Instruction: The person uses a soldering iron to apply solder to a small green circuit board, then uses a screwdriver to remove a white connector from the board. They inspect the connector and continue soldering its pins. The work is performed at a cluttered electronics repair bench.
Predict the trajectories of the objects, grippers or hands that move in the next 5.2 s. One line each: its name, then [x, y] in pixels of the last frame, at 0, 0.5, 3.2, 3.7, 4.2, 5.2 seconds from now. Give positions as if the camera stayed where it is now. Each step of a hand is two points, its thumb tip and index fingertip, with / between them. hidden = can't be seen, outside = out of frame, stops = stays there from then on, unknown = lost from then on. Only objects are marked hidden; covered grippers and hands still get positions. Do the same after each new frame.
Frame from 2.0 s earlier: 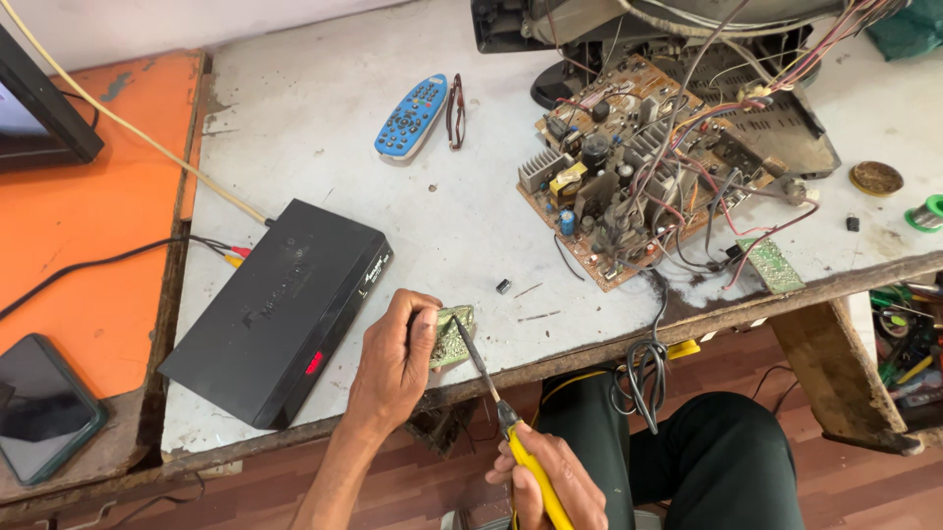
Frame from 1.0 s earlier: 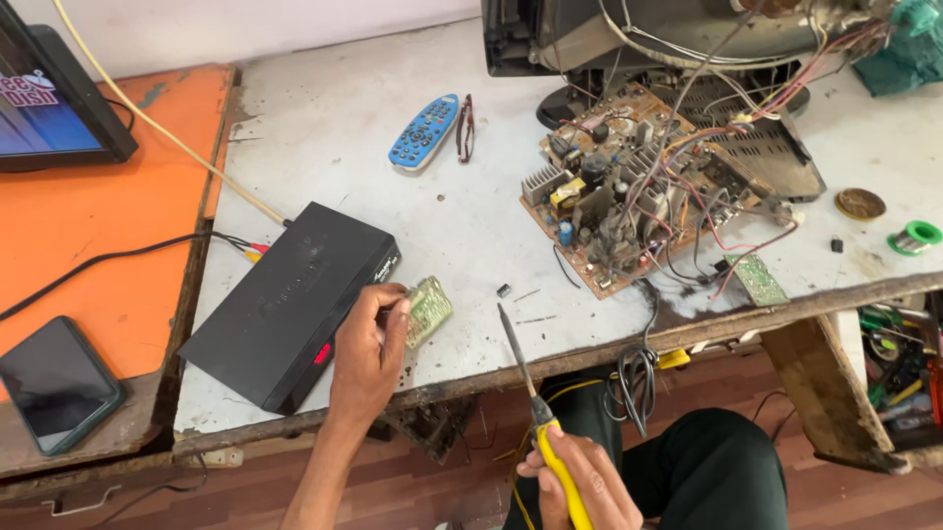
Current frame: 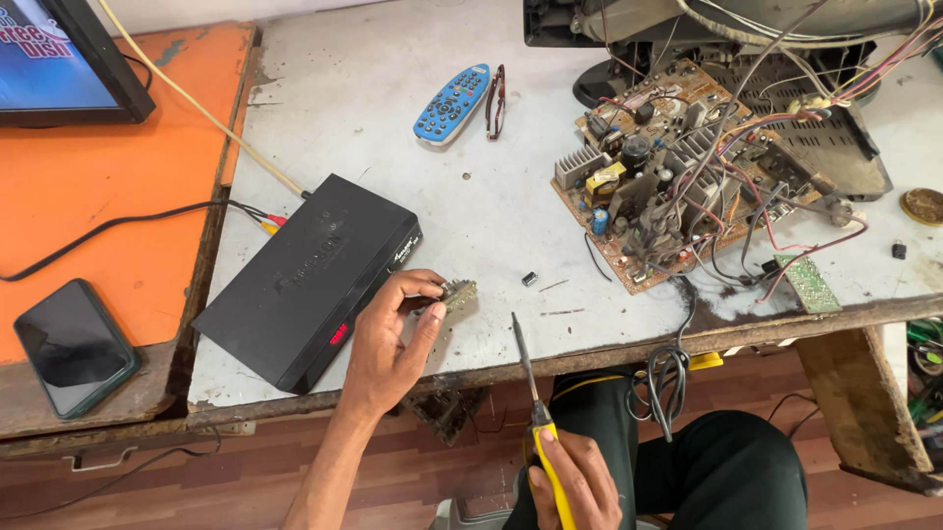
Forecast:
small green circuit board with white connector: [454, 299] [454, 315] hidden [472, 314] [470, 320] [491, 328]
yellow soldering iron: [544, 433] [555, 433] hidden hidden [320, 431] [320, 431]
left hand: [441, 309]/[439, 296] [457, 341]/[452, 295] unknown
right hand: [533, 460]/[545, 430] [549, 461]/[558, 429] outside outside outside [566, 438]/[559, 402]

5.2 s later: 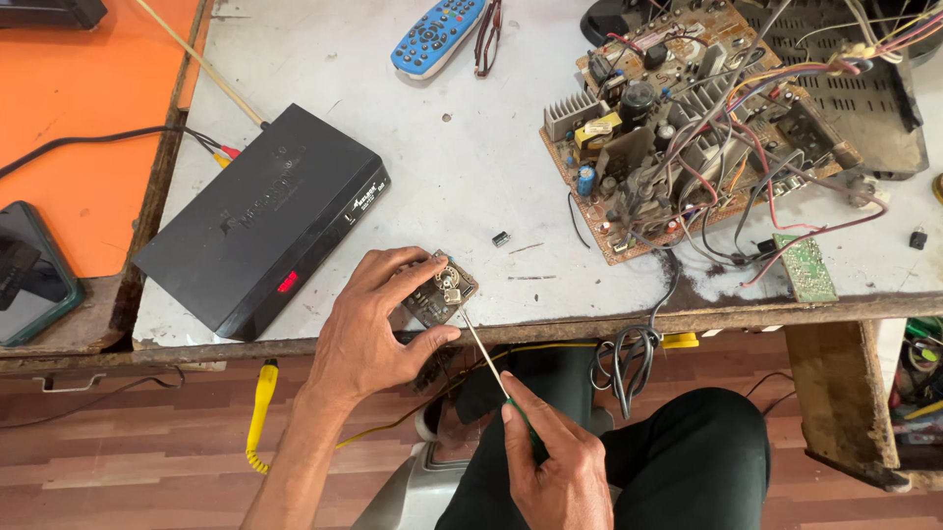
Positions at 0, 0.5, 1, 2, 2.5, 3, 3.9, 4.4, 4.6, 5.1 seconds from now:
green-handled screwdriver: [505, 393] [498, 387] [490, 386] [532, 381] [525, 376] [518, 380] [502, 367] [498, 362] [496, 364] [524, 363]
left hand: [458, 339]/[444, 261] [459, 341]/[449, 264] [461, 344]/[446, 266] [458, 319]/[452, 270] [456, 321]/[456, 270] [457, 323]/[457, 270] [455, 324]/[458, 270] [457, 327]/[459, 271] [455, 327]/[459, 270] [441, 303]/[436, 252]
right hand: [509, 408]/[508, 371] [502, 403]/[508, 364] [495, 394]/[498, 362] [537, 393]/[534, 357] [527, 389]/[525, 361] [524, 396]/[514, 367] [514, 390]/[512, 353] [504, 395]/[504, 350] [502, 396]/[504, 353] [540, 392]/[538, 357]

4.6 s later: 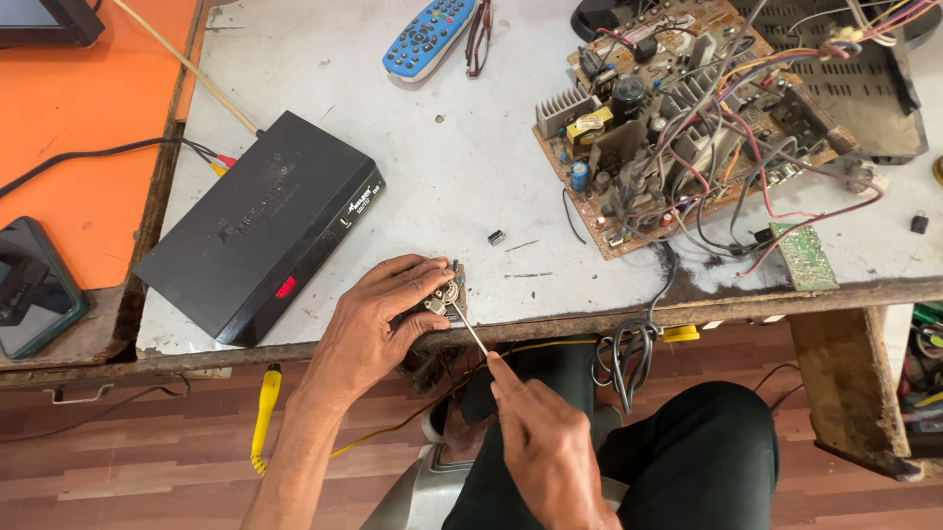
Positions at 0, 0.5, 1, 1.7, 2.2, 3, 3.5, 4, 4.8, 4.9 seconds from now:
small green circuit board with white connector: [436, 296] [428, 278] [375, 261] [331, 297] [122, 345] [159, 351] [366, 270] [409, 249] stops
yellow soldering iron: [271, 383] [271, 383] [271, 383] [271, 383] [276, 407] [285, 456] [619, 449] [550, 373] [521, 321] [522, 320]
green-handled screwdriver: [492, 362] [517, 358] [548, 235] stops
left hand: [449, 327]/[451, 269] [434, 303]/[427, 252] [322, 259]/[376, 224] [260, 288]/[338, 256] [15, 374]/[121, 304] [50, 374]/[154, 292] [317, 266]/[359, 247] [378, 234]/[414, 222] stops
right hand: [499, 394]/[500, 351] [534, 389]/[531, 354] [554, 292]/[541, 252] [338, 465]/[318, 446] [306, 454]/[279, 428] [321, 512]/[284, 478] [683, 497]/[639, 446] [602, 398]/[568, 367] [567, 336]/[536, 313] [566, 334]/[536, 313]

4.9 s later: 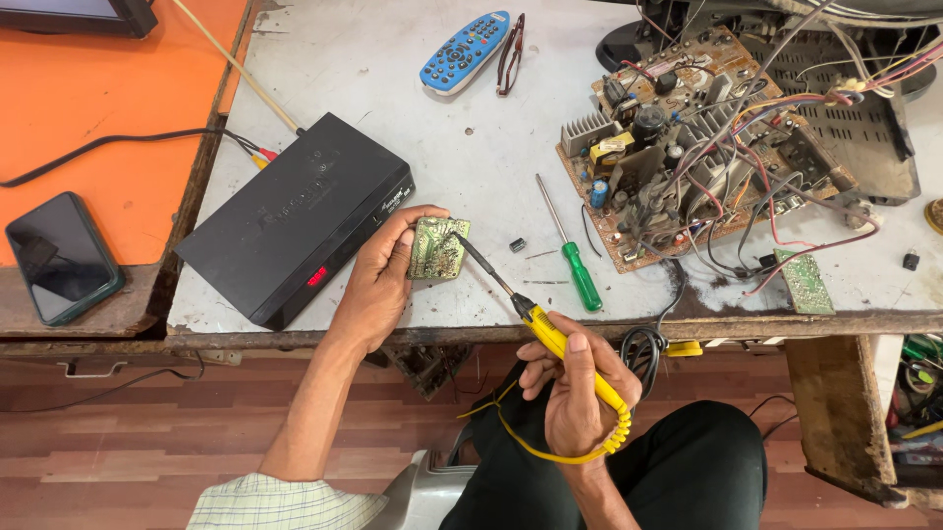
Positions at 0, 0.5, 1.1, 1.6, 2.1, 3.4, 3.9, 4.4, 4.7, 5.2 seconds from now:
small green circuit board with white connector: [438, 249] [441, 251] [444, 252] [443, 254] [443, 259] [440, 257] [443, 258] [442, 260] [442, 263] [441, 268]
yellow soldering iron: [539, 322] [546, 324] [547, 330] [545, 337] [544, 339] [543, 339] [547, 340] [543, 345] stops
left hand: [414, 227]/[448, 218] [417, 232]/[451, 222] [420, 238]/[455, 227] [423, 239]/[458, 230] [421, 237]/[455, 230] [417, 234]/[452, 230] [421, 237]/[456, 231] [423, 246]/[451, 234] [428, 255]/[449, 237] [429, 264]/[449, 245]
right hand: [582, 336]/[554, 316] [592, 332]/[558, 315] [583, 342]/[557, 324] [579, 352]/[556, 330] [578, 357]/[557, 336] [585, 351]/[555, 334] [587, 351]/[557, 334] [580, 358]/[557, 339] [583, 361]/[557, 342] [584, 367]/[558, 348]

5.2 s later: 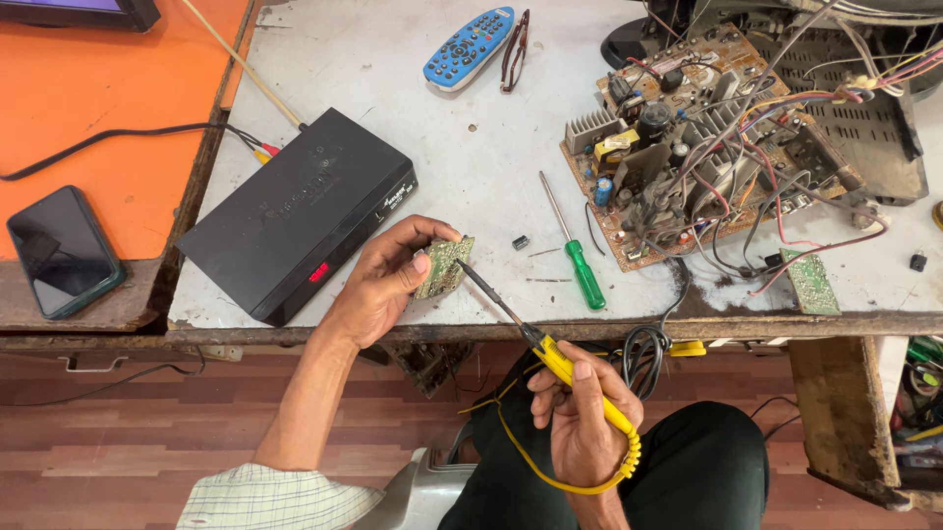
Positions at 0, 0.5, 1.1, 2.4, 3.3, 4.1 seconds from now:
small green circuit board with white connector: [443, 265] [439, 274] [414, 238] [424, 257] [424, 260] [430, 263]
yellow soldering iron: [548, 350] [546, 356] [568, 412] [503, 389] [522, 370] [532, 357]
left hand: [431, 261]/[452, 242] [437, 273]/[453, 250] [413, 243]/[424, 219] [386, 240]/[417, 225] [391, 247]/[422, 231] [401, 253]/[428, 236]
right hand: [587, 366]/[561, 346] [582, 370]/[559, 352] [590, 457]/[593, 415] [517, 421]/[512, 389] [564, 399]/[539, 363] [574, 364]/[540, 348]

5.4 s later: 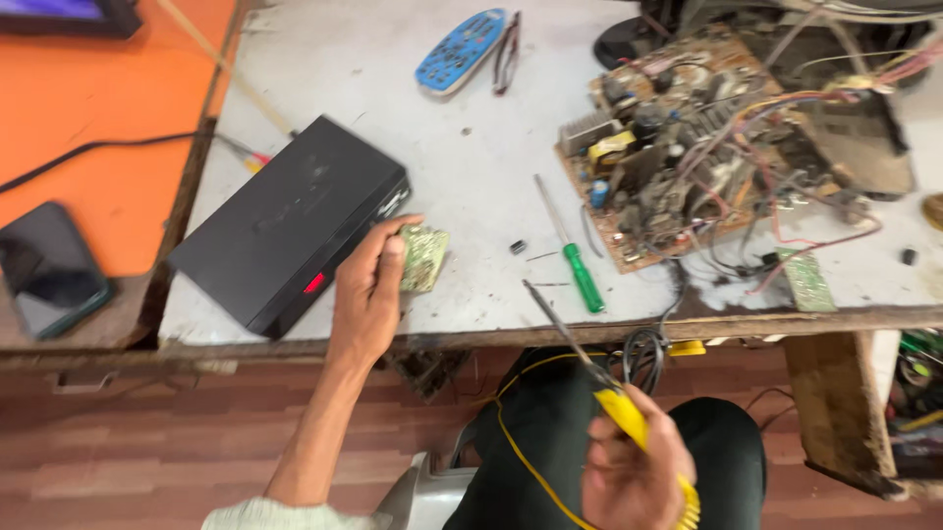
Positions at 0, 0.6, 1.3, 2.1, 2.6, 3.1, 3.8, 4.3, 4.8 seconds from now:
small green circuit board with white connector: [420, 258] [416, 264] [419, 264] [430, 270] [430, 270] [430, 270] [430, 269] [430, 270] [457, 220]
yellow soldering iron: [613, 402] outside [801, 329] [536, 378] [517, 359] [516, 359] [517, 358] [518, 358] [587, 419]
left hand: [400, 240]/[419, 225] [397, 244]/[406, 230] [394, 237]/[420, 234] [407, 233]/[425, 245] [407, 234]/[423, 245] [408, 235]/[427, 251] [411, 234]/[428, 252] [413, 237]/[428, 252] [448, 232]/[451, 213]
right hand: [682, 431]/[641, 394] outside [904, 264]/[911, 264] [580, 405]/[566, 385] [549, 373]/[535, 351] [547, 373]/[533, 354] [537, 379]/[533, 350] [539, 377]/[532, 351] [603, 464]/[608, 417]

